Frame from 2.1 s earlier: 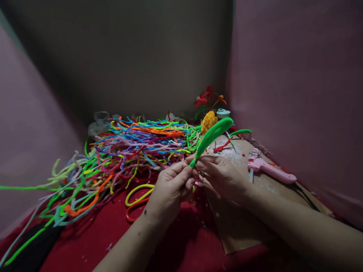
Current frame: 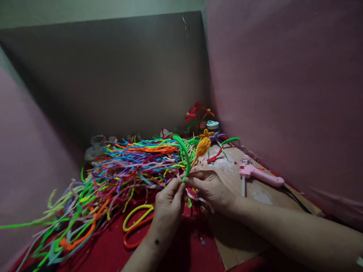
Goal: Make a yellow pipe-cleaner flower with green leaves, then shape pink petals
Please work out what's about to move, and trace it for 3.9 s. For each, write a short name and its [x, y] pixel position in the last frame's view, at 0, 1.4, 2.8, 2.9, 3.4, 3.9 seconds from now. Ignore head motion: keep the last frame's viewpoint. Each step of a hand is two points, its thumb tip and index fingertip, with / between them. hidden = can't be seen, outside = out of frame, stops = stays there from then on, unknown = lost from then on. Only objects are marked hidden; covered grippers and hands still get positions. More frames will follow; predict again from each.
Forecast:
left hand: [187, 184]/[188, 193] [190, 188]/[192, 187] [188, 185]/[189, 194] [189, 187]/[191, 186] [186, 188]/[190, 192] [187, 186]/[189, 192]

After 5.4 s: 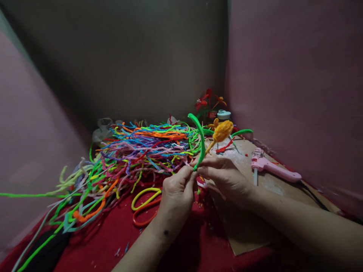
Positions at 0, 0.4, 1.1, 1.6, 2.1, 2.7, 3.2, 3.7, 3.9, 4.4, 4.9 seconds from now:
left hand: [199, 174]/[199, 186] [203, 174]/[203, 186] [198, 178]/[199, 175] [198, 174]/[199, 179] [199, 176]/[200, 182] [196, 177]/[201, 176] [194, 173]/[198, 177] [200, 171]/[198, 178] [199, 171]/[201, 179] [198, 178]/[201, 180] [201, 173]/[202, 182]

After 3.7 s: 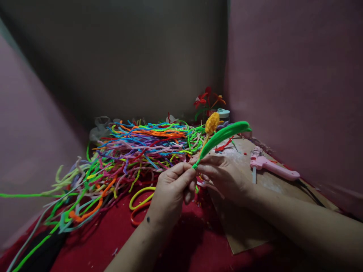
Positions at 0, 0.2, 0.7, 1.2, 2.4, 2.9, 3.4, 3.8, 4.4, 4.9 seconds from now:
left hand: [198, 170]/[196, 177] [198, 170]/[199, 178] [196, 177]/[199, 179] [199, 172]/[200, 181] [198, 173]/[203, 176] [195, 177]/[200, 180] [198, 170]/[198, 180] [197, 172]/[201, 177] [197, 172]/[199, 177] [196, 176]/[196, 184]

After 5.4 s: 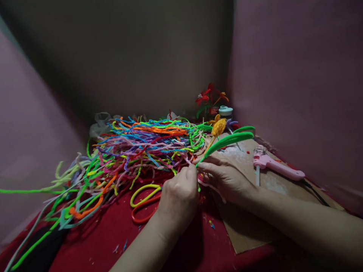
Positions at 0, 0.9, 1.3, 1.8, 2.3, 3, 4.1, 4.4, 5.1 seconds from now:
yellow pipe-cleaner flower with green leaf: [210, 149] [210, 143] [212, 144] [210, 147] [207, 142] [206, 146] [209, 147] [211, 142] [211, 143]
left hand: [195, 176]/[197, 177] [199, 172]/[203, 178] [203, 172]/[204, 169] [195, 172]/[201, 172] [201, 167]/[198, 178] [205, 168]/[203, 180] [199, 166]/[197, 176] [199, 167]/[199, 173] [200, 174]/[203, 175]
right hand: [199, 166]/[198, 167] [200, 166]/[191, 161] [202, 161]/[194, 160] [199, 164]/[191, 165] [200, 164]/[191, 164] [201, 163]/[198, 166] [200, 167]/[195, 167] [199, 167]/[193, 164] [200, 165]/[201, 167]

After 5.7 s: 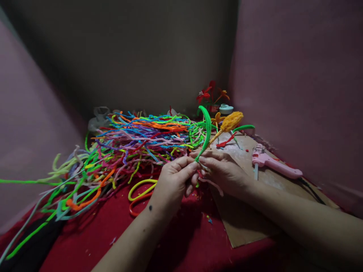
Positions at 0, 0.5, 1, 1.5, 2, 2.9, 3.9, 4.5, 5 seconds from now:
left hand: [201, 163]/[199, 173] [201, 167]/[202, 175] [195, 167]/[201, 170] [200, 163]/[199, 175] [200, 164]/[203, 175] [192, 168]/[198, 166] [199, 167]/[202, 171] [193, 168]/[195, 163] [192, 165]/[196, 166]

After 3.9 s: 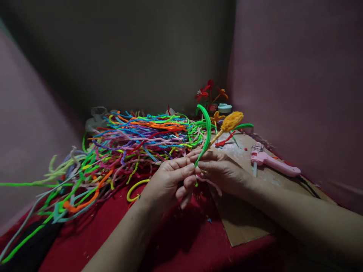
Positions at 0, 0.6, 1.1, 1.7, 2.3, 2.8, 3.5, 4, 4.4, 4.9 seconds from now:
left hand: [197, 166]/[200, 170] [191, 167]/[193, 162] [191, 164]/[195, 166] [195, 161]/[193, 167] [197, 165]/[202, 163] [200, 166]/[197, 166] [195, 163]/[192, 172] [195, 168]/[200, 169] [195, 164]/[195, 169] [192, 164]/[196, 164]

